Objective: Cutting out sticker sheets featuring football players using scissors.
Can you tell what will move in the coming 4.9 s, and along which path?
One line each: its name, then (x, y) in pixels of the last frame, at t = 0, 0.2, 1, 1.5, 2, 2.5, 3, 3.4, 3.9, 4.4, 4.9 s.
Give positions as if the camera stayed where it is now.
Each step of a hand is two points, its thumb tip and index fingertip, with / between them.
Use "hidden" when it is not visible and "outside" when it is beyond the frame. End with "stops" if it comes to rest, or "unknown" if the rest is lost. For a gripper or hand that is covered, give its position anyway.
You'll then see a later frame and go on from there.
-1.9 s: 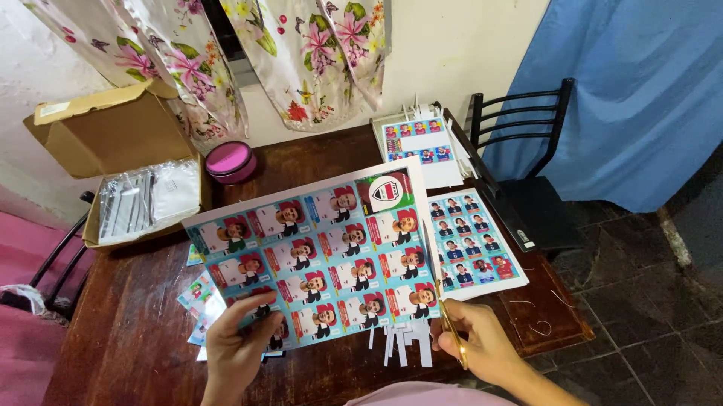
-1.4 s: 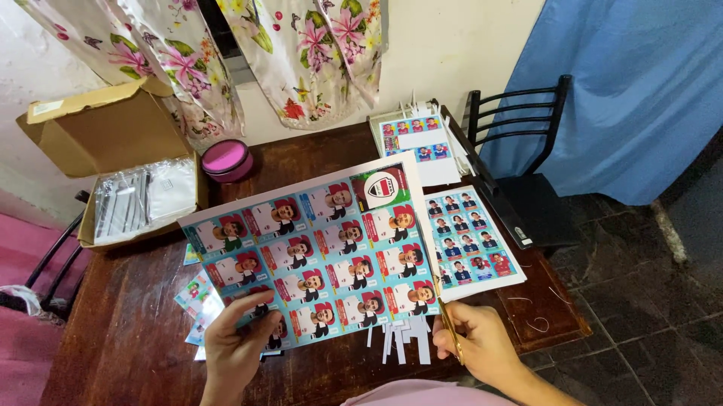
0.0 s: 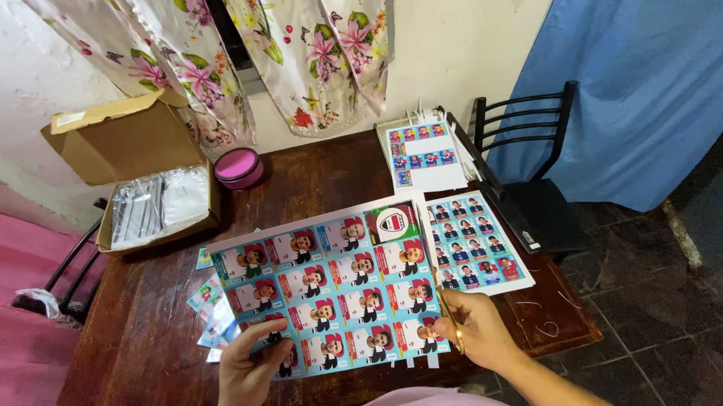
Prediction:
gold-handled scissors: (438, 289) (438, 289) (433, 283) (438, 218) (400, 204) (440, 185) (429, 304) (426, 306) (425, 311) (427, 308) (426, 301)
sticker sheet of players in white jerseys: (330, 289) (330, 289) (338, 295) (317, 290) (347, 265) (345, 224) (290, 194) (290, 198) stops
left hand: (287, 345)/(284, 324) (286, 344)/(283, 324) (294, 345)/(292, 324) (274, 334)/(276, 313) (238, 278)/(247, 274) (323, 301)/(320, 283) (285, 283)/(270, 262) (284, 292)/(269, 269) stops
right hand: (433, 323)/(423, 308) (429, 322)/(430, 317) (425, 311)/(428, 319) (423, 269)/(436, 253) (401, 249)/(414, 240) (424, 238)/(427, 232) (440, 354)/(435, 349) (438, 361)/(434, 355) (440, 365)/(436, 359) (435, 364)/(436, 361) (428, 357)/(434, 355)

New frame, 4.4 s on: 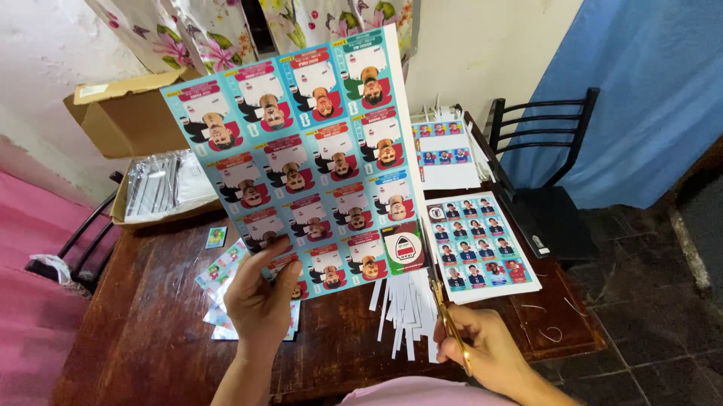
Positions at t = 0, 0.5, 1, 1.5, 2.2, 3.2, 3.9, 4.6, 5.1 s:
gold-handled scissors: (437, 291) (436, 285) (432, 285) (433, 288) (441, 286) (445, 274) (446, 277) (456, 264) (458, 260)
sticker sheet of players in white jerseys: (307, 171) (320, 172) (321, 189) (342, 217) (342, 210) (366, 229) (367, 235) (378, 254) (382, 255)
left hand: (296, 266)/(284, 243) (298, 265)/(284, 242) (295, 274)/(283, 252) (305, 293)/(299, 267) (313, 293)/(306, 273) (321, 303)/(315, 281) (324, 311)/(320, 291) (331, 321)/(328, 302) (334, 324)/(332, 304)
right hand: (443, 344)/(443, 343) (435, 339)/(441, 339) (448, 337)/(443, 341) (446, 327)/(429, 328) (433, 323)/(440, 326) (443, 307)/(426, 297) (432, 308)/(436, 306) (443, 292)/(435, 284) (439, 286)/(436, 277)

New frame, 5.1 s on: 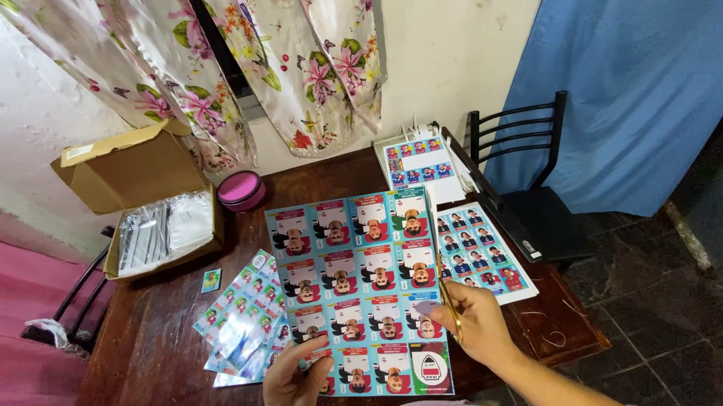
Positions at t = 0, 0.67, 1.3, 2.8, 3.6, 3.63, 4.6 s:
gold-handled scissors: (442, 282) (417, 295) (479, 329) outside (553, 316) (550, 315) (535, 319)
sticker sheet of players in white jerseys: (359, 291) (362, 310) (250, 316) (282, 310) stops
sticker sheet of players in dark jerseys: (476, 254) (476, 254) (476, 254) (478, 264) (495, 279) (495, 280) (482, 280)
left hand: (329, 361)/(325, 340) (345, 366)/(341, 347) (310, 299)/(277, 309) (455, 334)/(468, 310) (497, 341)/(493, 336) (497, 342)/(493, 336) (488, 336)/(493, 331)
right hand: (425, 310)/(423, 301) (406, 306)/(411, 320) (479, 350)/(491, 369) outside (524, 332)/(524, 336) (522, 331)/(522, 334) (504, 342)/(515, 342)

